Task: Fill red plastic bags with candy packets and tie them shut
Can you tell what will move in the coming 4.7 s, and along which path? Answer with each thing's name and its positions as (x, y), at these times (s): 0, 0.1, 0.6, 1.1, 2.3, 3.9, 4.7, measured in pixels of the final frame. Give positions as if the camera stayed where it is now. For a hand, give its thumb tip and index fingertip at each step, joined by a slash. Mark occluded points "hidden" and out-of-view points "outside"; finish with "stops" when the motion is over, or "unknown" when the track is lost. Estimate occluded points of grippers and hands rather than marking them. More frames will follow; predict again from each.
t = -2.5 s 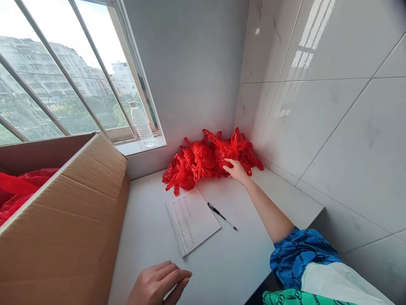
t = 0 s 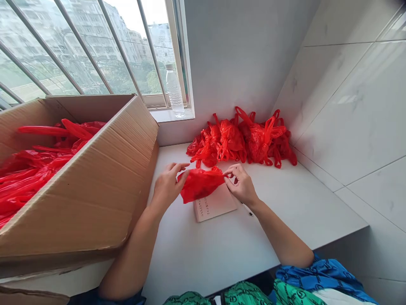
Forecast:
red plastic bag with candy: (202, 184) (203, 185) (205, 184) (205, 191) (219, 198) (210, 198) (210, 197)
left hand: (187, 171)/(190, 166) (195, 177)/(196, 168) (189, 169)/(193, 169) (189, 179)/(196, 172) (206, 203)/(196, 218) (196, 191)/(200, 190) (205, 190)/(203, 199)
right hand: (226, 178)/(224, 176) (222, 180)/(221, 176) (230, 172)/(228, 173) (223, 182)/(226, 175) (231, 209)/(239, 205) unknown

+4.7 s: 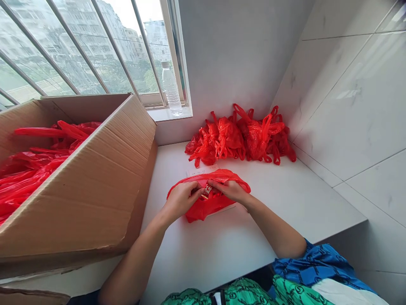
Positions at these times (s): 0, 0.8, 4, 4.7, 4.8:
left hand: (203, 188)/(201, 197) (197, 197)/(192, 205) (205, 214)/(203, 208) (201, 221)/(205, 218) (193, 216)/(203, 211)
right hand: (210, 182)/(214, 193) (224, 208)/(229, 208) unknown

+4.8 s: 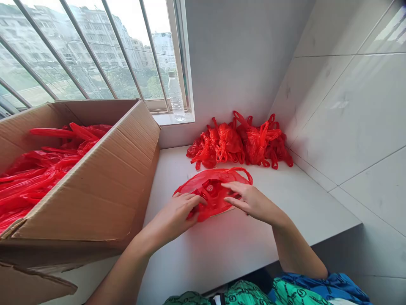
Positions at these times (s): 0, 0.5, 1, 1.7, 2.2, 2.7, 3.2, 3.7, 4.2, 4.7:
red plastic bag with candy: (211, 193) (207, 189) (209, 180) (210, 189) (208, 194) (205, 192) (208, 192) (208, 200) stops
left hand: (195, 213)/(204, 210) (179, 191)/(180, 185) (169, 134)/(162, 121) (206, 167)/(208, 156) (204, 167)/(209, 162) (179, 169)/(179, 167) (198, 185)/(193, 175) (206, 194)/(202, 180) stops
right hand: (227, 196)/(224, 191) (232, 160)/(235, 158) (238, 123)/(232, 119) (216, 150)/(207, 153) (209, 170)/(207, 168) (236, 190)/(242, 194) (217, 199)/(217, 167) (205, 207)/(206, 179) (205, 207)/(206, 182) (205, 207)/(206, 183)

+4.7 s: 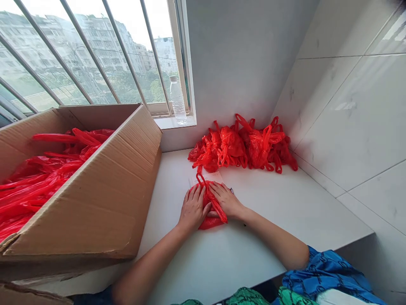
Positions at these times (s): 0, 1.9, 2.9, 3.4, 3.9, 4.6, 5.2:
red plastic bag with candy: (211, 206) (19, 143) hidden hidden hidden hidden hidden
red plastic bag with candy: (260, 147) (260, 147) (260, 147) (260, 147) (261, 147) (232, 163) (208, 209)
left hand: (209, 202)/(205, 187) outside unknown
right hand: (207, 214)/(208, 188) (201, 241)/(199, 243) (201, 236)/(197, 238) (201, 232)/(198, 230) (264, 153)/(264, 156) (246, 159)/(244, 155) (219, 208)/(220, 203)

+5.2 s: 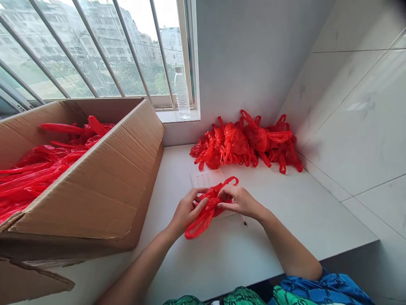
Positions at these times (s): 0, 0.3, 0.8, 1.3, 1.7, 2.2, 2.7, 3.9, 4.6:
red plastic bag with candy: (208, 206) (210, 207) (209, 205) (209, 206) (208, 204) (210, 206) (209, 205) (211, 206) (206, 191)
left hand: (205, 199)/(208, 194) (208, 208)/(213, 205) (200, 199)/(204, 196) (206, 205)/(207, 206) (193, 194)/(195, 196) (205, 202)/(208, 200) (205, 202)/(209, 198) (204, 205)/(209, 196) (186, 178)/(186, 177)
right hand: (220, 205)/(221, 201) (220, 209)/(219, 204) (223, 203)/(222, 201) (220, 202)/(219, 204) (231, 194)/(230, 197) (215, 204)/(215, 199) (213, 203)/(213, 198) (220, 203)/(218, 195) (239, 173)/(241, 168)

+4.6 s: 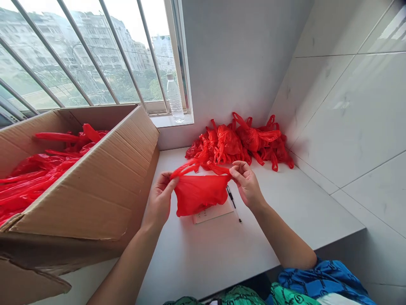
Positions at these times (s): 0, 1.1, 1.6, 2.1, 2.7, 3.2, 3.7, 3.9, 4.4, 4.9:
red plastic bag with candy: (201, 191) (196, 181) (207, 199) (213, 197) (207, 202) (207, 198) (220, 201) (217, 199) (216, 197) (219, 203)
red candy packet: hidden hidden (199, 195) (201, 193) (207, 197) (203, 211) (217, 209) (217, 204) (216, 205) (213, 197)
left hand: (179, 179)/(180, 178) (162, 183)/(153, 158) (179, 226)/(185, 200) (188, 227)/(197, 203) (190, 222)/(194, 197) (191, 213)/(191, 190) (203, 220)/(204, 195) (199, 217)/(198, 191) (199, 212)/(196, 188) (206, 208)/(197, 183)
right hand: (230, 172)/(232, 167) (235, 163)/(239, 143) (247, 186)/(247, 174) (263, 192)/(279, 178) (223, 197)/(217, 199) (214, 190)/(211, 193) (231, 194)/(229, 196) (229, 191)/(228, 195) (222, 197)/(220, 199) (209, 194)/(211, 194)

